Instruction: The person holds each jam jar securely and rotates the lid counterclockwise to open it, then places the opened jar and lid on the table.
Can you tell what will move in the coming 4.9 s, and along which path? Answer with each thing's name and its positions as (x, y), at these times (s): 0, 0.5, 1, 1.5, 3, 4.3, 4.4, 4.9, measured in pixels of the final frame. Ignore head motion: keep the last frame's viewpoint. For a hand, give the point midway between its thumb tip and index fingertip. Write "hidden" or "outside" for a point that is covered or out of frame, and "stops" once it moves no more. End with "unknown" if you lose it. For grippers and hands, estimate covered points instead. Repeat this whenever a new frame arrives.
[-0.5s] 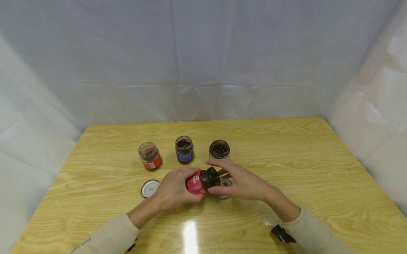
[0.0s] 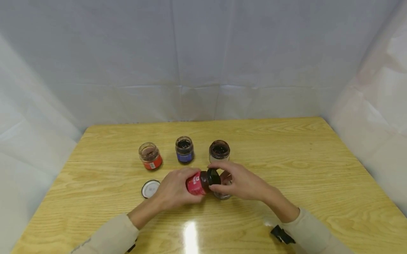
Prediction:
black jar lid with white inside: (214, 179) (214, 179) (213, 178) (214, 179) (215, 181) (218, 178) (219, 178) (233, 173)
right hand: (204, 175) (204, 175) (204, 173) (206, 175) (205, 178) (208, 176) (209, 175) (221, 171)

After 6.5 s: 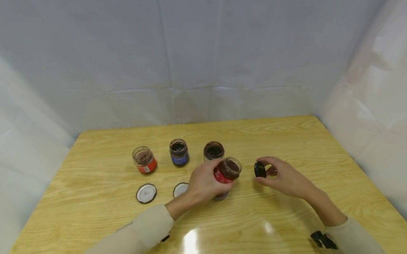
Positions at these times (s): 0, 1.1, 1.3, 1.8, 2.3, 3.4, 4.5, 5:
jam jar with pink-red label: (227, 171) (245, 162) (245, 161) (246, 157) (247, 153) stops
black jar lid with white inside: (260, 170) (269, 172) (270, 172) (270, 173) (269, 174) (268, 174) (259, 179) (254, 181)
left hand: (224, 170) (241, 161) (240, 160) (242, 157) (243, 152) (243, 148) (237, 181) unknown
right hand: (249, 168) (257, 170) (259, 170) (259, 170) (258, 172) (258, 172) (248, 177) (243, 180)

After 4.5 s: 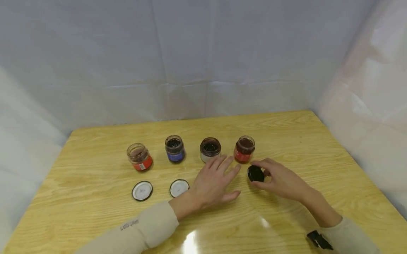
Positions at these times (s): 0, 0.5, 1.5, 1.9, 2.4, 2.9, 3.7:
black jar lid with white inside: (256, 174) (251, 177) (248, 177) (248, 177) (248, 180) stops
right hand: (245, 173) (240, 176) (238, 176) (238, 177) (237, 179) stops

